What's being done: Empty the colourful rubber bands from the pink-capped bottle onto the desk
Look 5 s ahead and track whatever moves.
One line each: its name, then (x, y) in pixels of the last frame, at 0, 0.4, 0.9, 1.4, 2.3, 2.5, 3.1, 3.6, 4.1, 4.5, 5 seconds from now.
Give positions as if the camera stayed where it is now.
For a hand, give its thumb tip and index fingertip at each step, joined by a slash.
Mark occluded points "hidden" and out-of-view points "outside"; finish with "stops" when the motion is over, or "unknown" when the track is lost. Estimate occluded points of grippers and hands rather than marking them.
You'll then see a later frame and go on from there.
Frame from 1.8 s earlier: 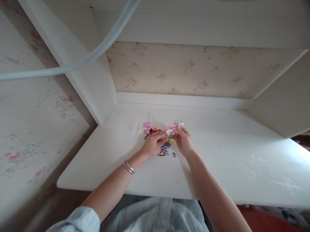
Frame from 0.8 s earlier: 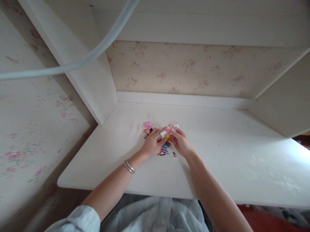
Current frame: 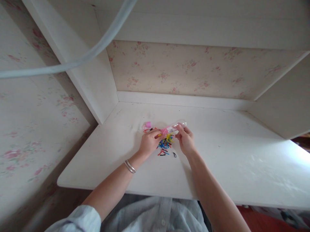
clear plastic bottle: (177, 127) (180, 127) (170, 131) (176, 127) (182, 125) (181, 127) (172, 130) (181, 126) (185, 126) (184, 126) (181, 125)
left hand: (165, 136)/(165, 135) (159, 134)/(161, 133) (165, 139)/(168, 128) (166, 137)/(168, 135) (165, 138)/(170, 132) (165, 137)/(168, 129) (169, 141)/(171, 133) (164, 136)/(165, 135) (154, 130)/(157, 128) (148, 125)/(149, 122) (152, 125)/(151, 117)
right hand: (179, 126)/(178, 124) (181, 126)/(181, 123) (172, 130)/(170, 128) (179, 127)/(177, 124) (182, 126)/(185, 119) (183, 126)/(182, 121) (176, 129)/(174, 123) (181, 127)/(183, 120) (182, 128)/(189, 120) (183, 126)/(188, 122) (183, 126)/(187, 123)

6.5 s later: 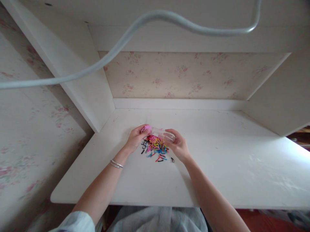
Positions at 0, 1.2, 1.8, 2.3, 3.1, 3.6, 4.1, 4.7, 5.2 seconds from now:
clear plastic bottle: (163, 134) (162, 135) (160, 140) (159, 139) (161, 138) (158, 138) stops
left hand: (149, 130)/(151, 127) (150, 131)/(151, 126) (150, 132)/(150, 126) (150, 130)/(153, 127) (150, 129)/(153, 129) (150, 131)/(153, 124) (148, 130)/(149, 121) (150, 129)/(153, 125) (151, 131)/(149, 124)
right hand: (164, 141)/(166, 132) (164, 142)/(166, 135) (165, 139)/(159, 138) (163, 139)/(156, 137) (159, 143)/(161, 133) (161, 140)/(156, 139) (161, 140)/(156, 139) (159, 141)/(155, 141) (162, 138)/(156, 139)

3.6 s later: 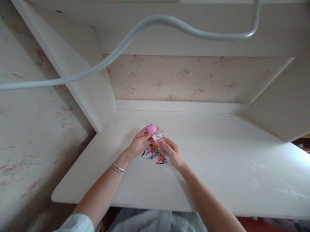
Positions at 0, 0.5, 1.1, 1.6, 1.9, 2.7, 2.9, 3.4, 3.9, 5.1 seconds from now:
clear plastic bottle: (159, 140) (159, 141) (158, 142) (159, 140) (158, 142) (157, 148) (160, 150) (150, 148) (128, 132) (127, 119)
pink bottle cap: (152, 129) (153, 130) (151, 130) (152, 129) (149, 131) (147, 132) (148, 135) (142, 135) (123, 122) (127, 113)
pile of colourful rubber bands: (154, 151) (154, 151) (154, 151) (154, 151) (154, 151) (154, 151) (154, 151) (154, 151) (154, 143) (150, 132)
left hand: (151, 132)/(154, 126) (150, 132)/(150, 123) (151, 131)/(154, 127) (152, 133)/(151, 126) (154, 135)/(152, 123) (152, 132)/(154, 125) (152, 135)/(156, 126) (152, 134)/(152, 127) (133, 120)/(129, 115) (133, 115)/(128, 107)
right hand: (162, 142)/(157, 141) (162, 142)/(157, 141) (160, 143)/(156, 143) (163, 140)/(157, 141) (159, 143)/(155, 144) (159, 143)/(154, 152) (162, 141)/(153, 153) (155, 150)/(151, 156) (156, 161)/(155, 144) (148, 128)/(145, 127)

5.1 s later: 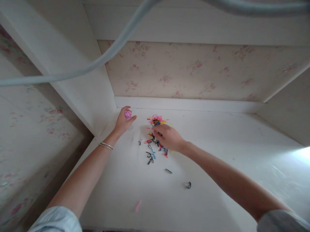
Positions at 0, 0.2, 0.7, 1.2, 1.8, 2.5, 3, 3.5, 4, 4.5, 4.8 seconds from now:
pile of colourful rubber bands: (156, 137) (161, 136) (161, 136) (161, 136) (161, 136) (156, 129) (157, 128) (160, 127) (163, 125) (161, 125) (160, 123)
left hand: (135, 116)/(130, 107) (137, 117)/(129, 106) (138, 119)/(129, 107) (148, 166)/(149, 148) (150, 146)/(153, 145) (157, 134)/(155, 127) (164, 149)/(164, 141) (162, 159)/(165, 162) (163, 133)/(160, 126) (155, 114)/(156, 114) (157, 126)/(153, 118)
right hand: (154, 134)/(151, 132) (135, 224)/(135, 198) (141, 212)/(145, 210) (189, 197)/(187, 198) (168, 165)/(166, 163) (154, 129)/(154, 120) (156, 121)/(156, 119) (162, 111)/(160, 108) (170, 154)/(166, 138) (170, 120)/(167, 117) (167, 137)/(168, 123)

